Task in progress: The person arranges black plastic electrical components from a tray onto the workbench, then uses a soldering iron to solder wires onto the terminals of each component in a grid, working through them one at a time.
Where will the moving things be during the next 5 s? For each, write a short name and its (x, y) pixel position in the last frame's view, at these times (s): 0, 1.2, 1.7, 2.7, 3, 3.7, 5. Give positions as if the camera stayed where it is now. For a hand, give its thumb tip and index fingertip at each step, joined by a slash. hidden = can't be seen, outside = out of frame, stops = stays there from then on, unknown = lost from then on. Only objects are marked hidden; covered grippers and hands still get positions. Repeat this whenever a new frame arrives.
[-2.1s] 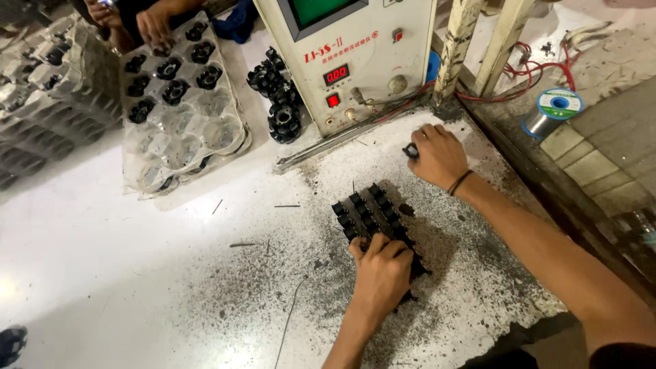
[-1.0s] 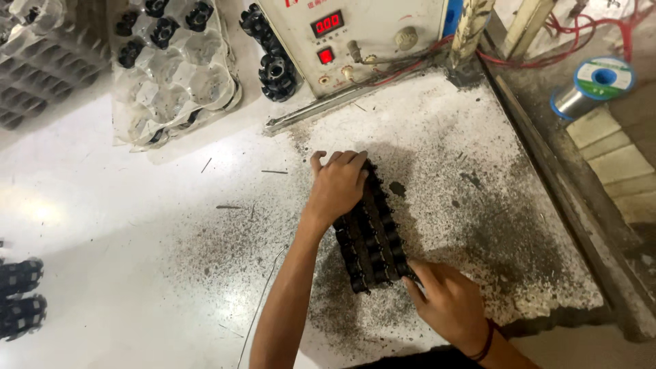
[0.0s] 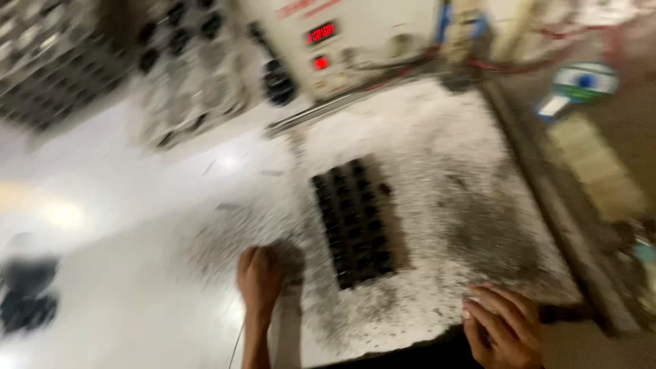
blue-handled soldering iron: hidden (584, 341) (533, 313) (529, 359) (524, 356) (527, 333) (495, 298)
thin length of solder wire: (238, 340) hidden (357, 356) (336, 334) (336, 334) (337, 325) hidden
left hand: (270, 258)/(268, 252) (528, 359)/(544, 358) (472, 331)/(488, 323) (401, 302)/(400, 281) (397, 302)/(400, 281) (394, 290)/(395, 268) (390, 267)/(391, 255)
right hand: (468, 310)/(468, 302) outside/(609, 365) (569, 358)/(516, 289) (518, 364)/(526, 339) (507, 363)/(518, 335) (509, 332)/(521, 310) (476, 299)/(481, 273)

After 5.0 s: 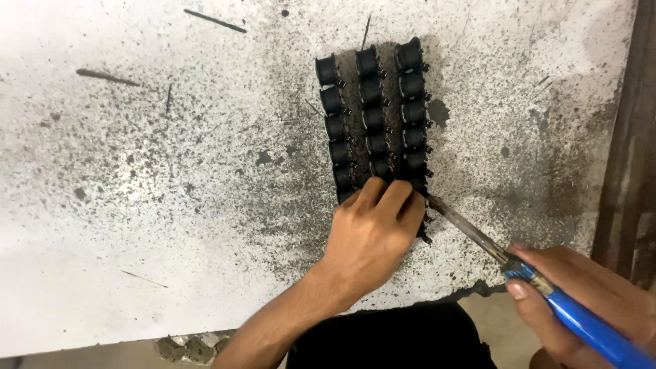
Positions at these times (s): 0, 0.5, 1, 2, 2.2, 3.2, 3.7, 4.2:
blue-handled soldering iron: (531, 279) (553, 255) (540, 248) (526, 227) (550, 214) (566, 182) (553, 153) (577, 147)
thin length of solder wire: hidden hidden hidden (312, 314) (315, 321) (312, 283) (311, 266) hidden
left hand: (401, 217)/(407, 203) (390, 234)/(412, 209) (408, 195)/(415, 175) (413, 170)/(420, 151) (392, 189)/(410, 164) (397, 173)/(419, 144) (398, 122)/(407, 105) (382, 132)/(408, 113)
right hand: (506, 275)/(514, 242) (543, 252)/(536, 228) (522, 242)/(532, 214) (509, 223)/(517, 197) (528, 207)/(528, 184) (552, 172)/(551, 150) (543, 150)/(540, 127) (569, 137)/(562, 116)

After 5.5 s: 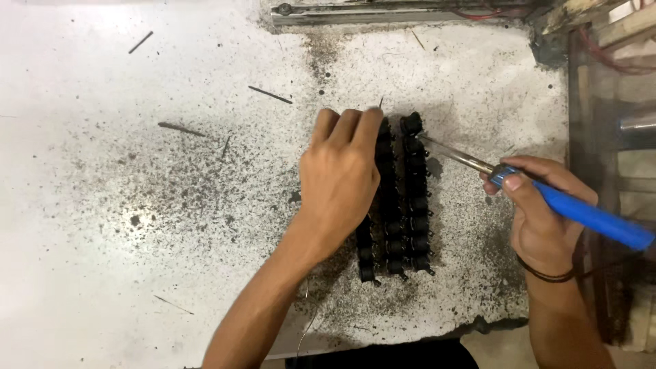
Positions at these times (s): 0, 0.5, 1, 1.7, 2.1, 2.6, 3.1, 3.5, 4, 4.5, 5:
blue-handled soldering iron: (525, 182) (498, 177) (507, 172) (498, 175) (513, 188) (500, 200) (493, 197) (507, 222) (497, 220) (511, 243) (498, 250)
thin length of solder wire: (308, 318) (312, 313) (323, 293) (312, 314) (306, 330) (313, 323) (317, 320) (311, 328) (309, 327) (379, 185) (388, 198)
left hand: (349, 142)/(372, 117) (373, 159)/(380, 149) (367, 154)/(374, 138) (372, 158)/(380, 145) (361, 157)/(365, 137) (378, 179)/(384, 166) (386, 174)/(393, 152) (358, 187)/(367, 163) (381, 192)/(387, 179) (364, 207)/(369, 190) (380, 216)/(391, 198)
right hand: (512, 174)/(509, 165) (481, 170)/(483, 159) (485, 170)/(492, 156) (477, 171)/(482, 155) (499, 183)/(498, 170) (479, 191)/(486, 178) (466, 191)/(472, 170) (488, 210)/(498, 200) (476, 216)/(485, 201) (494, 233)/(502, 223) (477, 245)/(488, 226)

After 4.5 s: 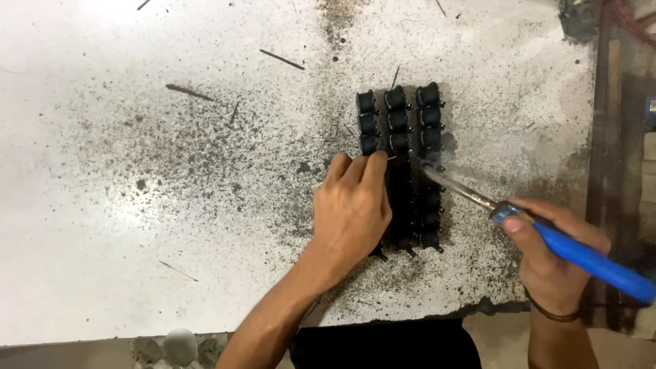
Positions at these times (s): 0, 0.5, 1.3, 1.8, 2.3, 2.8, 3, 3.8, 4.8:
blue-handled soldering iron: (525, 222) (511, 228) (519, 255) (518, 249) (513, 279) (504, 284) (502, 288) (511, 306) (509, 335)
thin length of solder wire: (391, 158) (399, 173) (410, 193) (410, 193) (411, 215) (410, 221) (409, 224) (407, 234) hidden
left hand: (374, 181)/(380, 163) (390, 192)/(402, 174) (386, 210)/(399, 190) (391, 209)/(396, 196) (383, 232)/(400, 208) (386, 233)/(396, 212) (396, 231)/(402, 217) (384, 251)/(395, 228) (378, 279)/(395, 250)
right hand: (508, 212)/(517, 202) (490, 223)/(502, 204) (501, 249)/(513, 234) (497, 249)/(507, 226) (499, 273)/(510, 258) (477, 274)/(492, 251) (468, 273)/(484, 251) (495, 300)/(506, 282) (495, 332)/(508, 312)

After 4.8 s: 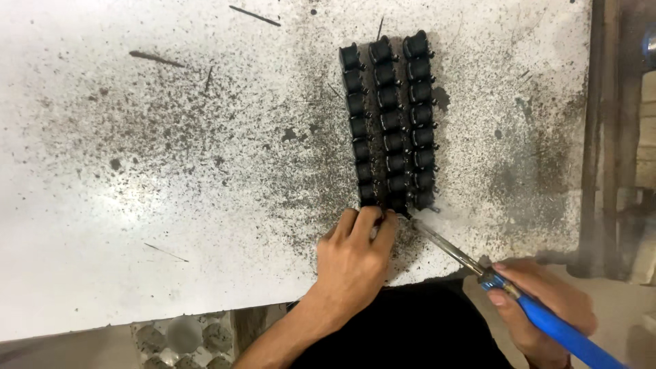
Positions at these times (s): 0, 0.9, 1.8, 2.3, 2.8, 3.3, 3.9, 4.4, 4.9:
blue-handled soldering iron: (508, 289) (496, 292) (482, 284) (495, 268) (481, 264) (503, 240) (481, 240) (496, 214) (487, 210)
thin length of solder wire: hidden hidden (287, 298) (276, 297) (308, 260) (352, 209) (367, 178) (378, 155) hidden
left hand: (374, 245)/(389, 214) (329, 249)/(348, 217) (356, 248)/(369, 223) (353, 226)/(365, 199) (364, 222)/(370, 203) (331, 212)/(331, 201) (365, 202)/(370, 187) (336, 183)/(351, 161) (363, 181)/(368, 166)
right hand: (494, 288)/(507, 267) (482, 288)/(492, 265) (453, 295)/(459, 261) (477, 264)/(491, 247) (458, 260)/(471, 234) (486, 231)/(500, 213) (456, 234)/(474, 212) (481, 208)/(491, 195) (465, 203)/(481, 187)

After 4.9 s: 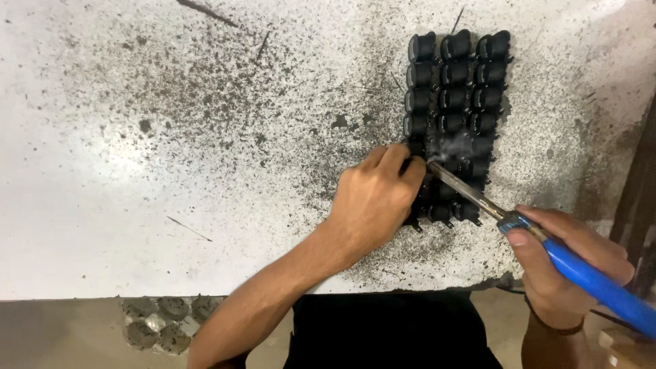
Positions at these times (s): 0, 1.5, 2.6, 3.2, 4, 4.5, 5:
blue-handled soldering iron: (530, 232) (533, 197) (545, 160) (561, 143) (556, 126) (580, 117) (559, 99)
left hand: (401, 181)/(409, 167) (407, 154)/(413, 140) (404, 124)/(415, 112) (400, 81)/(425, 60) (410, 92)/(424, 80) (406, 44)/(413, 41) (405, 65)/(415, 55)
right hand: (508, 221)/(525, 207) (512, 193)/(530, 172) (523, 148)/(539, 131) (545, 141)/(547, 127) (534, 112)/(548, 97) (559, 98)/(560, 88) (533, 92)/(542, 77)

